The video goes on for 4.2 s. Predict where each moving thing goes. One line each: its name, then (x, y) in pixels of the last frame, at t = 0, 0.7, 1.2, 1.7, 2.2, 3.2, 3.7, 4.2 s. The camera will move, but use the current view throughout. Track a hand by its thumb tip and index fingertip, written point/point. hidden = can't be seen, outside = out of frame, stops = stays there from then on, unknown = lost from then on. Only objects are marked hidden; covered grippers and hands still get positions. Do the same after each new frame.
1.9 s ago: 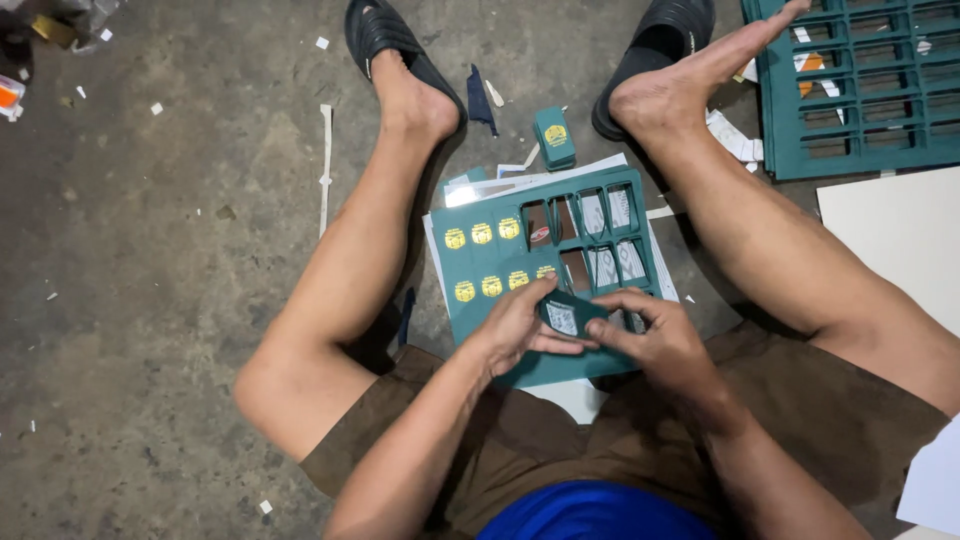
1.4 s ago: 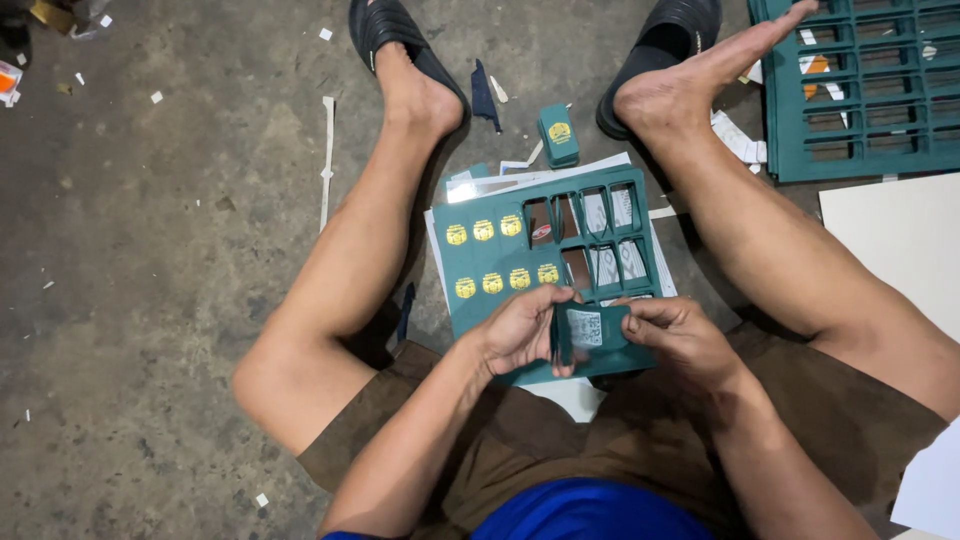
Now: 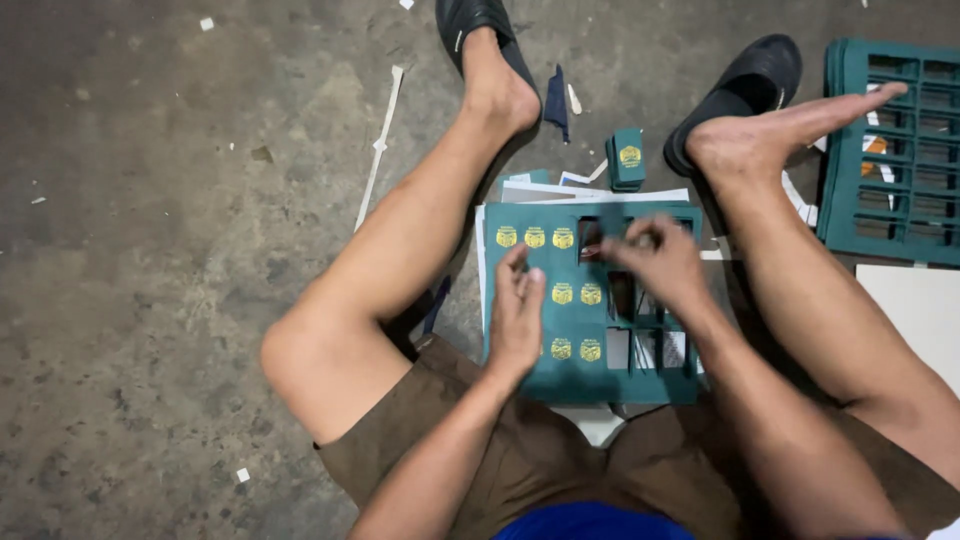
stack of green die-cut tag sheets: (593, 303) (593, 303) (593, 303) (586, 281) (589, 286) (596, 291) stops
small bundle of green tags: (612, 240) (628, 141) hidden hidden hidden hidden hidden hidden
left hand: (537, 272)/(522, 245) (543, 267)/(521, 239) (550, 266)/(551, 257) (488, 325)/(462, 323) (518, 341)/(485, 335) (578, 279)/(580, 242) stops
right hand: (608, 249)/(632, 246) (609, 159)/(638, 144) (633, 235)/(648, 208) (672, 313)/(697, 272) (692, 322)/(706, 312) (578, 304)/(615, 269) (592, 298)/(612, 271) (601, 297)/(609, 282)

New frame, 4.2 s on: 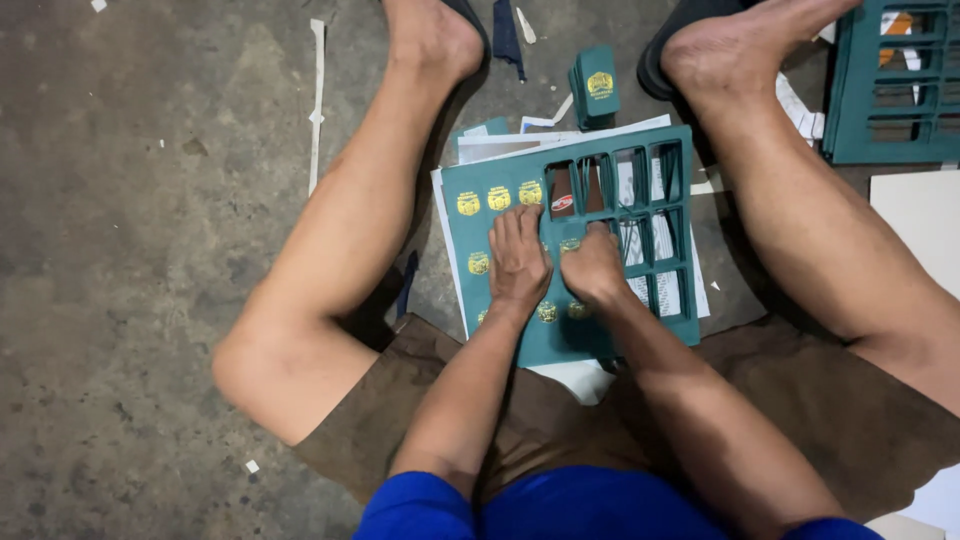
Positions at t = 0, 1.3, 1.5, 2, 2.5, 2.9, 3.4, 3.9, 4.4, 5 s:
stack of green die-cut tag sheets: (571, 249) (569, 249) (568, 247) (571, 246) (572, 243) (577, 247) (588, 261) stops
small bundle of green tags: (570, 243) (569, 255) (570, 254) (574, 254) (567, 241) (556, 264) (599, 316) (603, 308) (608, 326) (613, 348)
left hand: (536, 238)/(537, 204) (532, 236)/(539, 210) (532, 233)/(539, 209) (521, 224)/(526, 202) (579, 240)/(553, 248) (552, 242)/(553, 242) (605, 322)/(587, 284) (575, 262)/(564, 248) (576, 278)/(591, 281) (575, 291)/(592, 311)
right hand: (577, 251)/(588, 232) (573, 221)/(559, 242) (574, 220)/(563, 241) (576, 212)/(556, 235) (574, 205)/(557, 223) (586, 206)/(570, 216) (615, 311)/(609, 279) (608, 315)/(612, 285) (631, 317)/(614, 302) (663, 325)/(631, 321)

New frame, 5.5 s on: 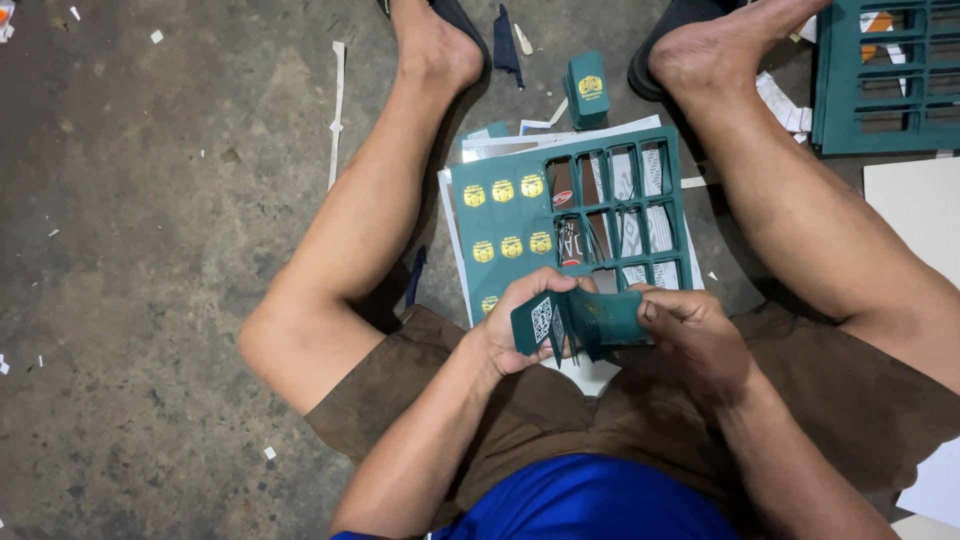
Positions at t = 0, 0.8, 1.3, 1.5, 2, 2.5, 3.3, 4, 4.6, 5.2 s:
small bundle of green tags: (585, 321) (595, 302) (582, 292) (586, 297) (597, 308) (601, 316) (580, 310) (586, 201) (601, 78) hidden
tall stack of green tags: (588, 91) (588, 91) (588, 91) (588, 91) (588, 91) (588, 91) (588, 91) (588, 91) (588, 91) (603, 79)
left hand: (569, 278)/(584, 300) (601, 312)/(584, 267) (560, 253)/(568, 249) (567, 256)/(575, 258) (561, 268)/(578, 287) (575, 265)/(587, 297) (562, 255)/(569, 274) (510, 256)/(507, 220) (518, 254)/(504, 226) (546, 155)/(546, 151)
right hand: (645, 310)/(624, 326) (626, 304)/(598, 300) (604, 311)/(611, 264) (610, 308)/(600, 282) (630, 303)/(610, 295) (641, 315)/(623, 317) (615, 314)/(594, 303) (584, 220)/(606, 214) (585, 106)/(616, 80) (609, 64)/(645, 56)

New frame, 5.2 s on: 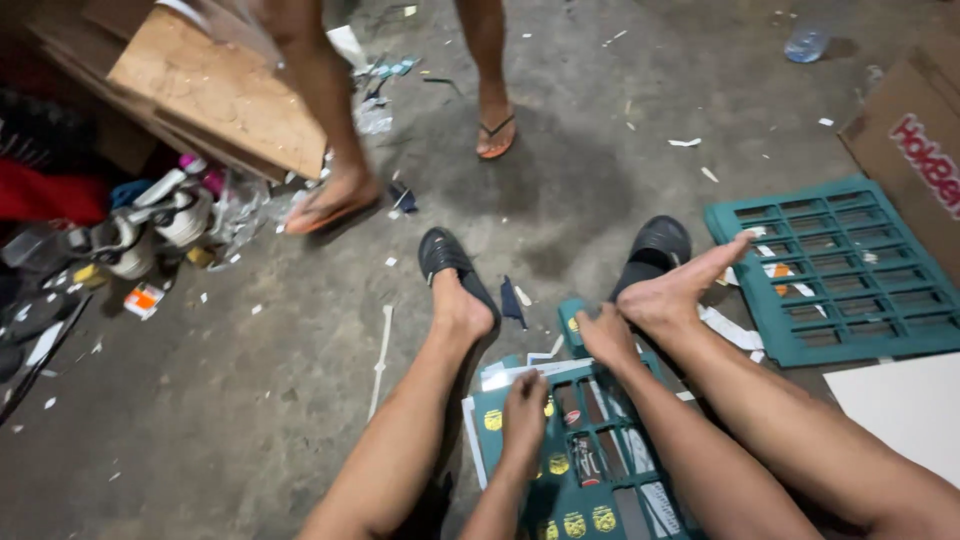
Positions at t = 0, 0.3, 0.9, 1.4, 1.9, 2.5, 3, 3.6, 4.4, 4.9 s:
tall stack of green tags: (576, 322) (579, 320) (571, 314) (566, 316) (571, 316) (916, 433) outside outside outside outside
left hand: (541, 379)/(542, 376) (566, 322)/(565, 335) (563, 321)/(569, 340) (557, 321)/(564, 336) (556, 331)/(555, 341) (744, 417)/(745, 399) (749, 433)/(747, 422) (681, 431)/(686, 422) (691, 442)/(698, 434) (687, 424)/(692, 417)
right hand: (579, 313)/(605, 306) (580, 321)/(588, 333) (569, 318)/(572, 330) (563, 320)/(567, 332) (570, 322)/(584, 328) (868, 457)/(861, 429) outside outside outside outside

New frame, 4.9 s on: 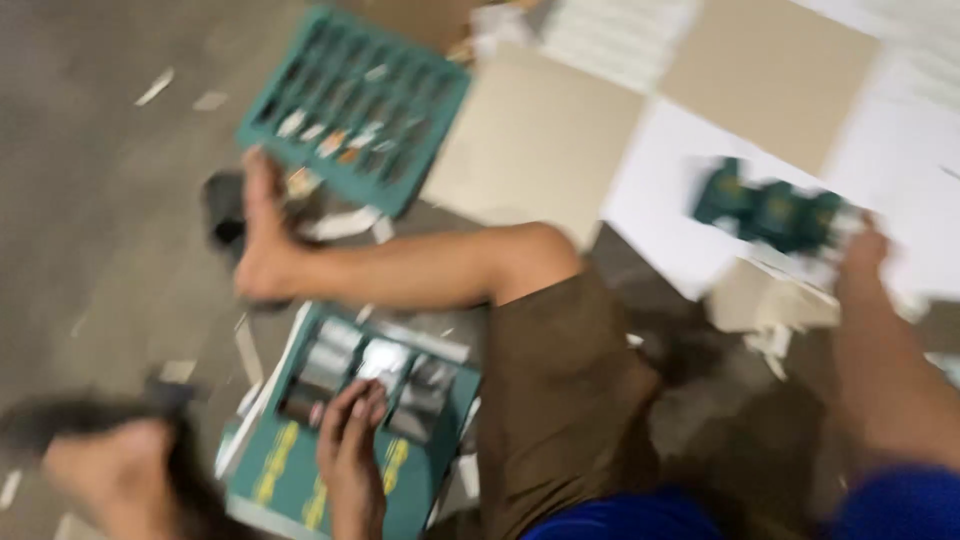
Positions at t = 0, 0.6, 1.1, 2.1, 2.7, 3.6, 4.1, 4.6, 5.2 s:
stack of green die-cut tag sheets: (353, 428) (353, 428) (353, 428) (320, 469) outside stops
small bundle of green tags: (398, 453) (398, 453) (398, 453) (398, 453) (398, 453) hidden hidden hidden (392, 475)
left hand: (360, 406)/(364, 385) outside outside outside (366, 511)/(347, 505) unknown

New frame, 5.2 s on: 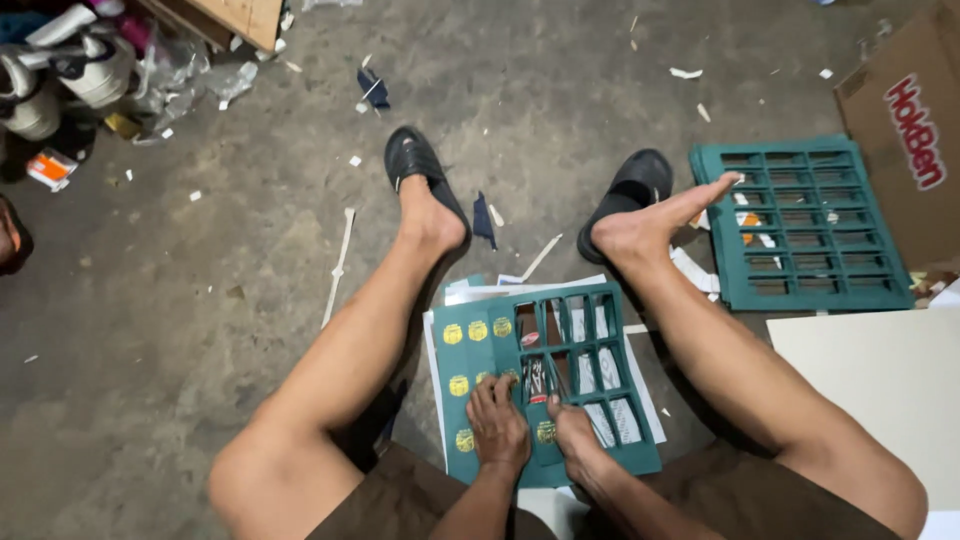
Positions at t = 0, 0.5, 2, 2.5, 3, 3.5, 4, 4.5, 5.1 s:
stack of green die-cut tag sheets: (540, 384) (540, 384) (562, 368) (555, 367) (557, 368) (548, 368) (549, 375) stops
left hand: (509, 401)/(509, 378) (510, 399)/(511, 375) (540, 413)/(531, 415) (562, 426)/(534, 427) (556, 417)/(557, 421) (550, 414)/(556, 426) (549, 434)/(545, 443) (550, 441)/(547, 442) (549, 441)/(529, 422)
right hand: (552, 397)/(539, 409) (556, 395)/(544, 410) (559, 390)/(545, 406) (558, 387)/(545, 407) (561, 388)/(550, 407) (558, 395)/(551, 418) (558, 402)/(551, 422) (554, 407)/(546, 420) (568, 424)/(565, 413)

